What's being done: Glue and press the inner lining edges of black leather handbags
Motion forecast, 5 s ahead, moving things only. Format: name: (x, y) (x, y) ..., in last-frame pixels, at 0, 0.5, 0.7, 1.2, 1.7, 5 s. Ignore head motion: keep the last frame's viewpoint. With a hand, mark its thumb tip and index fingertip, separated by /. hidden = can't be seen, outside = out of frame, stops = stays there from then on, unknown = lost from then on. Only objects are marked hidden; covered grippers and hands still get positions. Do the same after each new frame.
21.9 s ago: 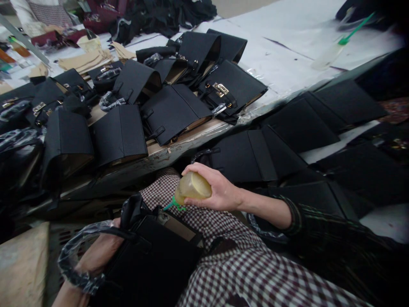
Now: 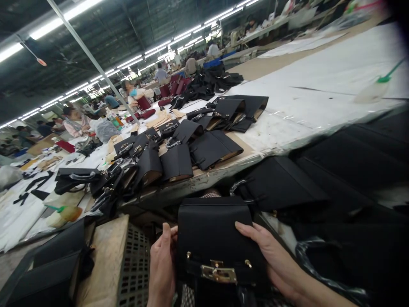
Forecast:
black leather handbag with gold clasp: (217, 252) (211, 243) (210, 241) (213, 241) (214, 241) (212, 237)
left hand: (170, 223)/(182, 226) (179, 226)/(176, 235) (179, 223)/(175, 235) (184, 233)/(185, 228) (185, 233)/(187, 225) unknown
right hand: (236, 224)/(231, 218) (229, 222)/(225, 214) (227, 221)/(223, 215) (230, 221)/(226, 217) (232, 221)/(227, 218) (217, 213)/(209, 211)

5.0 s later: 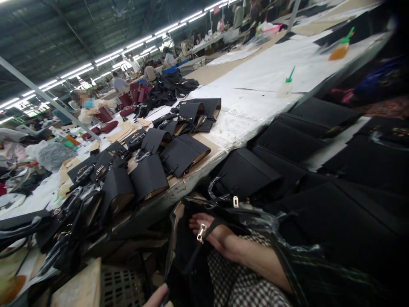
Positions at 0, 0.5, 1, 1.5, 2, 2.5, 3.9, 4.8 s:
black leather handbag with gold clasp: (198, 252) (190, 266) (182, 275) (184, 271) (183, 272) (184, 275) (183, 273) (188, 266)
right hand: (198, 223)/(191, 222) (202, 245)/(189, 239) (174, 245)/(165, 238) (165, 239)/(171, 232) (165, 238)/(168, 235) (165, 235)/(167, 235) (168, 240)/(164, 232) (219, 269)/(203, 223)

